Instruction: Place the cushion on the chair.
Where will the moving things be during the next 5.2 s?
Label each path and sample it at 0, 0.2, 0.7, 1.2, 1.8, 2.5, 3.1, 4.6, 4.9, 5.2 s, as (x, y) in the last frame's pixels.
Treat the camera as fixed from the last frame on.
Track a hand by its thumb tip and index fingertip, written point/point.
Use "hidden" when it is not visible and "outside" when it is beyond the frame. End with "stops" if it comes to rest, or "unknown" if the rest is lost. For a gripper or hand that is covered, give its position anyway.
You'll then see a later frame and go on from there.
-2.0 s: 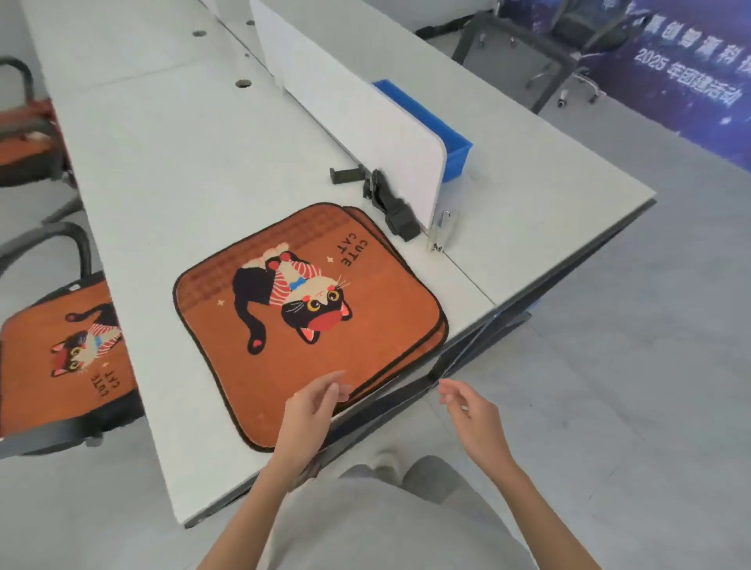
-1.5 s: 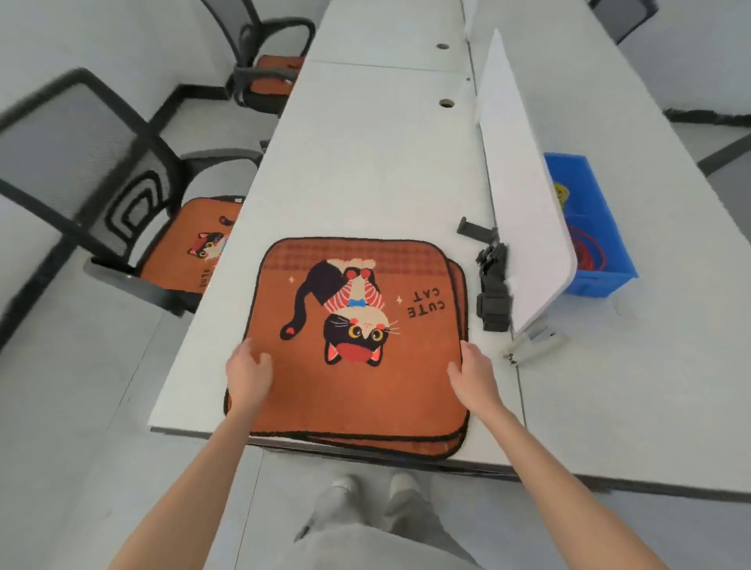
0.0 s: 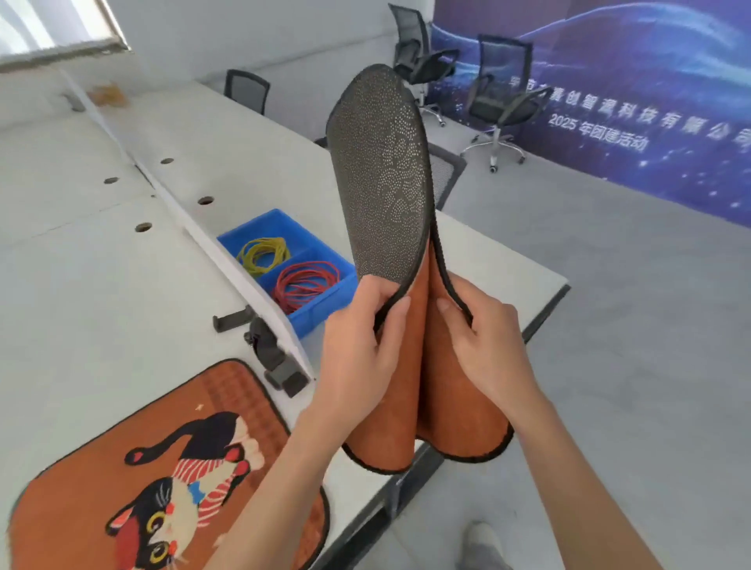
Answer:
orange cat cushion: (408, 294) (563, 298) (649, 272) (607, 191) (506, 208) (451, 267) (452, 274) stops
black mesh office chair: (444, 174) (444, 174) (444, 174) (444, 174) (444, 174) (444, 174) (407, 175) (439, 199) (435, 202) (427, 209)
left hand: (406, 298)/(403, 304) (519, 281)/(517, 287) (594, 242)/(593, 248) (576, 181)/(581, 185) (528, 216)/(529, 219) (485, 261)/(478, 278) (455, 159)/(434, 162) (518, 133)/(500, 134) (522, 127)/(503, 130) (500, 146)/(489, 150)
right hand: (440, 300)/(421, 273) (590, 287)/(577, 261) (702, 265)/(689, 255) (631, 172)/(613, 168) (487, 156)/(472, 159) (424, 205)/(404, 210) (413, 147)/(408, 146) (478, 124)/(475, 123) (480, 120)/(474, 123) (473, 122)/(462, 123)

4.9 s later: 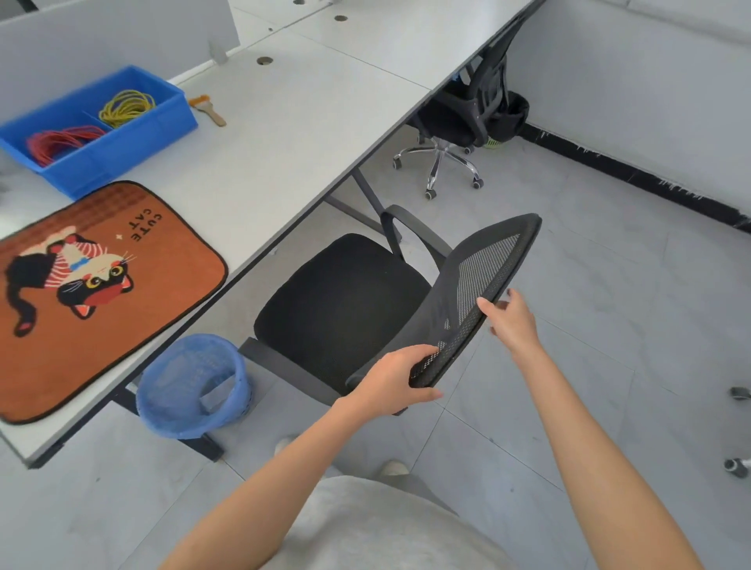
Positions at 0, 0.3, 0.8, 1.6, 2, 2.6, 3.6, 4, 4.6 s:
orange cat cushion: (88, 291) (88, 291) (96, 288) (155, 284) (308, 256) (367, 274) (352, 308) (349, 300) (349, 300)
left hand: (441, 388)/(437, 348) (318, 326)/(322, 312) outside (22, 280)/(28, 277) (226, 250)/(223, 245) (334, 294)/(333, 285) (277, 321)/(272, 320) (304, 303)/(309, 301) (212, 304)/(224, 296)
right hand: (479, 302)/(492, 298) (392, 266)/(394, 248) (161, 251)/(168, 238) (221, 235)/(232, 234) (371, 227)/(376, 221) (404, 231)/(400, 226) (335, 354)/(336, 350) (340, 320)/(350, 313) (316, 330)/(321, 317)

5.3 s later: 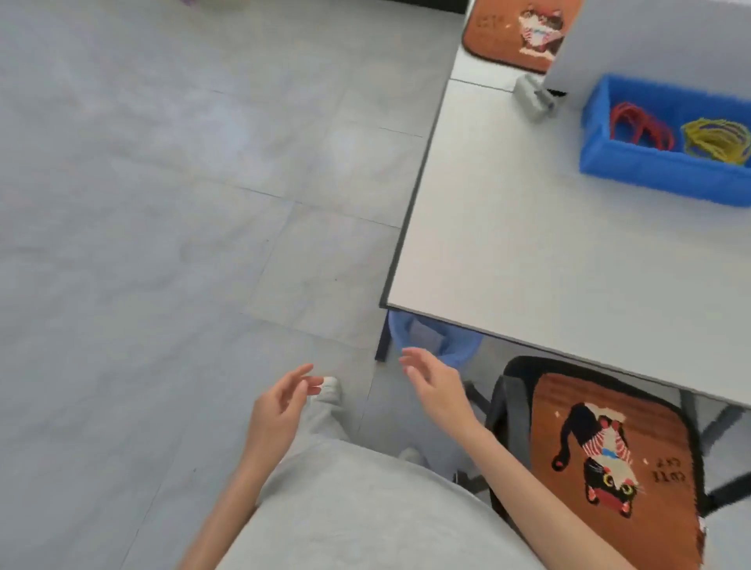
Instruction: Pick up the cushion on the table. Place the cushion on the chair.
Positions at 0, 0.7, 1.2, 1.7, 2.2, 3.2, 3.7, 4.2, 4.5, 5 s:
orange cat cushion: (522, 29) (522, 29) (522, 29) (522, 29) (522, 29) (536, 28) outside outside outside (299, 107)
left hand: (304, 382)/(316, 367) (200, 149)/(212, 138) (225, 46)/(235, 35) outside outside outside outside outside outside (352, 78)/(350, 87)
right hand: (410, 369)/(399, 355) (329, 198)/(324, 193) outside (378, 7)/(380, 7) outside (517, 48)/(515, 66) outside/(546, 14) outside outside (232, 76)/(230, 97)

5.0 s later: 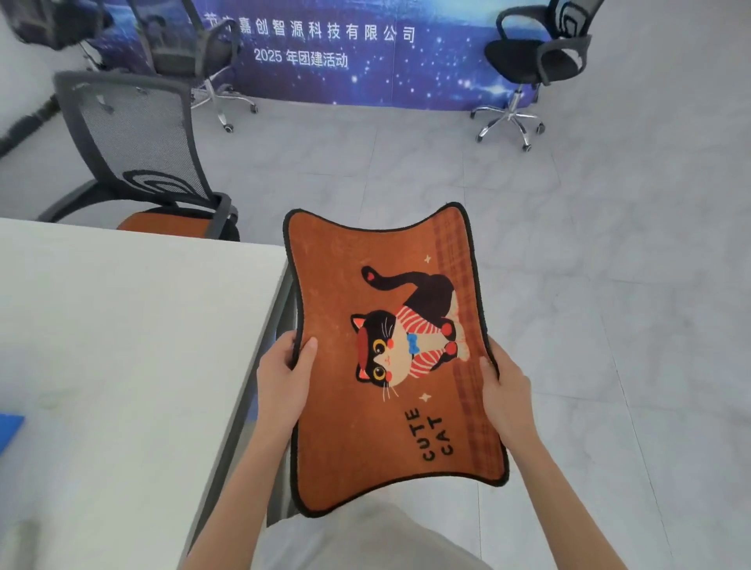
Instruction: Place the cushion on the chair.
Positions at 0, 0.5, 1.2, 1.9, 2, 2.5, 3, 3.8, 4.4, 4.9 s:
orange cat cushion: (393, 353) (395, 147) (300, 53) (155, 30) (128, 31) outside outside outside outside outside
left hand: (313, 333)/(320, 344) (348, 125)/(355, 128) (268, 47)/(274, 48) (119, 21)/(124, 23) (93, 22)/(98, 29) outside outside outside outside outside
right hand: (485, 351)/(475, 330) (451, 141)/(443, 133) (327, 34)/(317, 35) (170, 12)/(160, 13) (138, 9)/(129, 12) outside outside outside outside outside

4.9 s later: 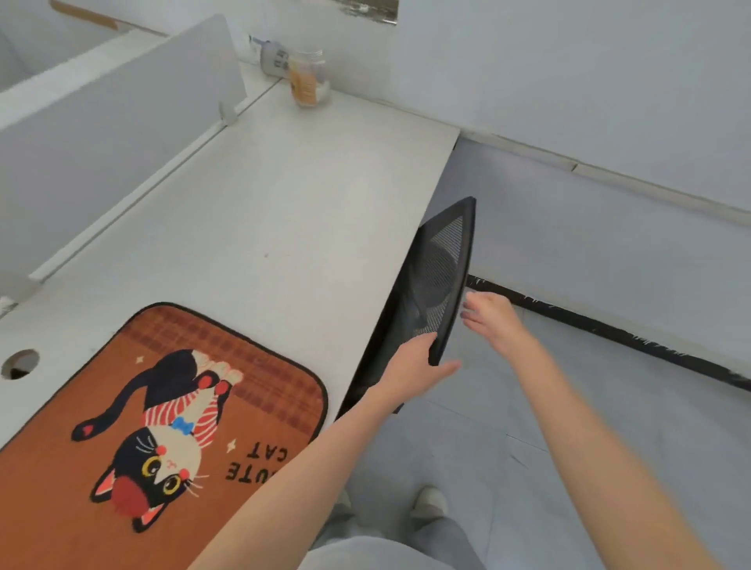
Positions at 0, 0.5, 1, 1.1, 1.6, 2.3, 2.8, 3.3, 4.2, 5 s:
orange cat cushion: (158, 447) (158, 447) (158, 447) (158, 447) (158, 447) (158, 447) (173, 464) (197, 460) (473, 394) (422, 385)
black mesh office chair: (422, 300) (405, 316) (440, 364) (454, 375) (484, 383) (506, 404) stops
left hand: (455, 362)/(435, 335) (477, 383)/(469, 349) (591, 470)/(576, 423) (610, 483)/(595, 434) (671, 514)/(649, 460) (438, 494)/(430, 465) outside outside/(34, 568) (431, 378)/(427, 380) (389, 413)/(387, 411)
right hand: (462, 298)/(460, 299) (479, 309)/(471, 310) (584, 375)/(586, 384) (604, 386)/(607, 394) (659, 412)/(662, 421) (530, 390)/(518, 363) (256, 391)/(258, 356) (263, 366)/(272, 362) (513, 345)/(510, 333) (448, 394)/(453, 384)

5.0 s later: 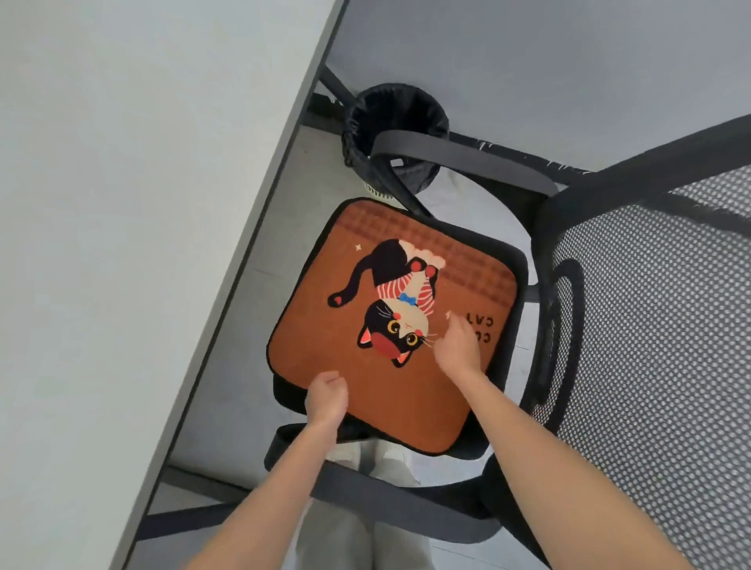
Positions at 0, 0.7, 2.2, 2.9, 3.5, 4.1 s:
left hand: (342, 381)/(341, 373) (309, 295)/(281, 285) (314, 323)/(297, 307) (295, 334)/(291, 313) (352, 352)/(346, 317) (373, 406)/(375, 395)
right hand: (435, 339)/(444, 319) (472, 359)/(493, 360) (469, 377)/(499, 373) (492, 358)/(507, 347) (444, 367)/(466, 333) (412, 401)/(414, 391)

